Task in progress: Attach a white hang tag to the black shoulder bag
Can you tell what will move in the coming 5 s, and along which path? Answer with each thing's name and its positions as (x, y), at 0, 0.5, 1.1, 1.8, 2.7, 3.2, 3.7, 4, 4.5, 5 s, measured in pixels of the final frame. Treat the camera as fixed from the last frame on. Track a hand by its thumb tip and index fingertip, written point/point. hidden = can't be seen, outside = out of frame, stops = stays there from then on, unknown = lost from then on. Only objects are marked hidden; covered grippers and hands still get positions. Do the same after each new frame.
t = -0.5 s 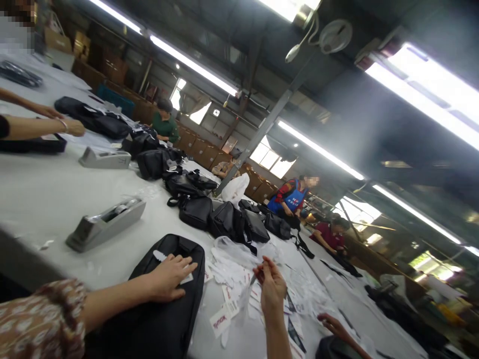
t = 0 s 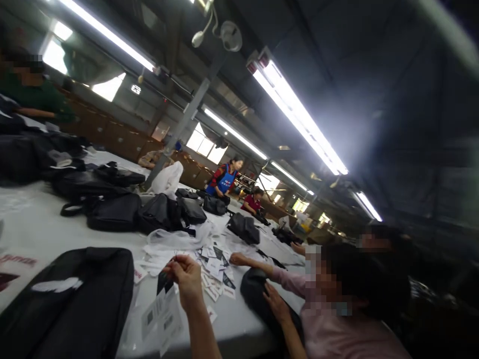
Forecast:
black shoulder bag: (75, 304) (75, 304) (75, 304) (75, 304) (53, 304) (54, 302) (55, 299) (51, 305) (53, 294) (51, 283)
bunch of black and white hang tags: (163, 307) (148, 291) (133, 311) (86, 310) (67, 303) (114, 295) (72, 300) (76, 287) (71, 276) (72, 258)
right hand: (172, 262)/(175, 257) (176, 249)/(178, 245) (139, 268)/(138, 271) (101, 286)/(94, 293) (94, 260)/(89, 270) (102, 263)/(97, 263) (105, 259)/(96, 260) (105, 249)/(96, 254) (91, 244)/(82, 251) (99, 230)/(93, 231)

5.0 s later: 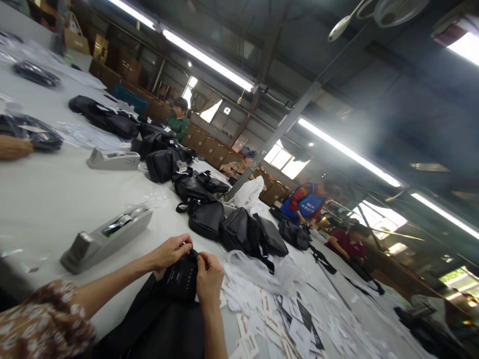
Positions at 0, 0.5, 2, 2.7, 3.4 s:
black shoulder bag: (165, 317) (168, 317) (168, 334) stops
bunch of black and white hang tags: (180, 280) (185, 287) (189, 295) (194, 312) (184, 281)
left hand: (192, 246)/(191, 249) (199, 256)/(198, 256) (193, 266)/(192, 273) (182, 242)/(178, 247) (193, 285)/(192, 278)
right hand: (201, 257)/(197, 255) (199, 256)/(195, 259) (197, 286)/(191, 278) (209, 301)/(201, 299) (190, 287)/(184, 278)

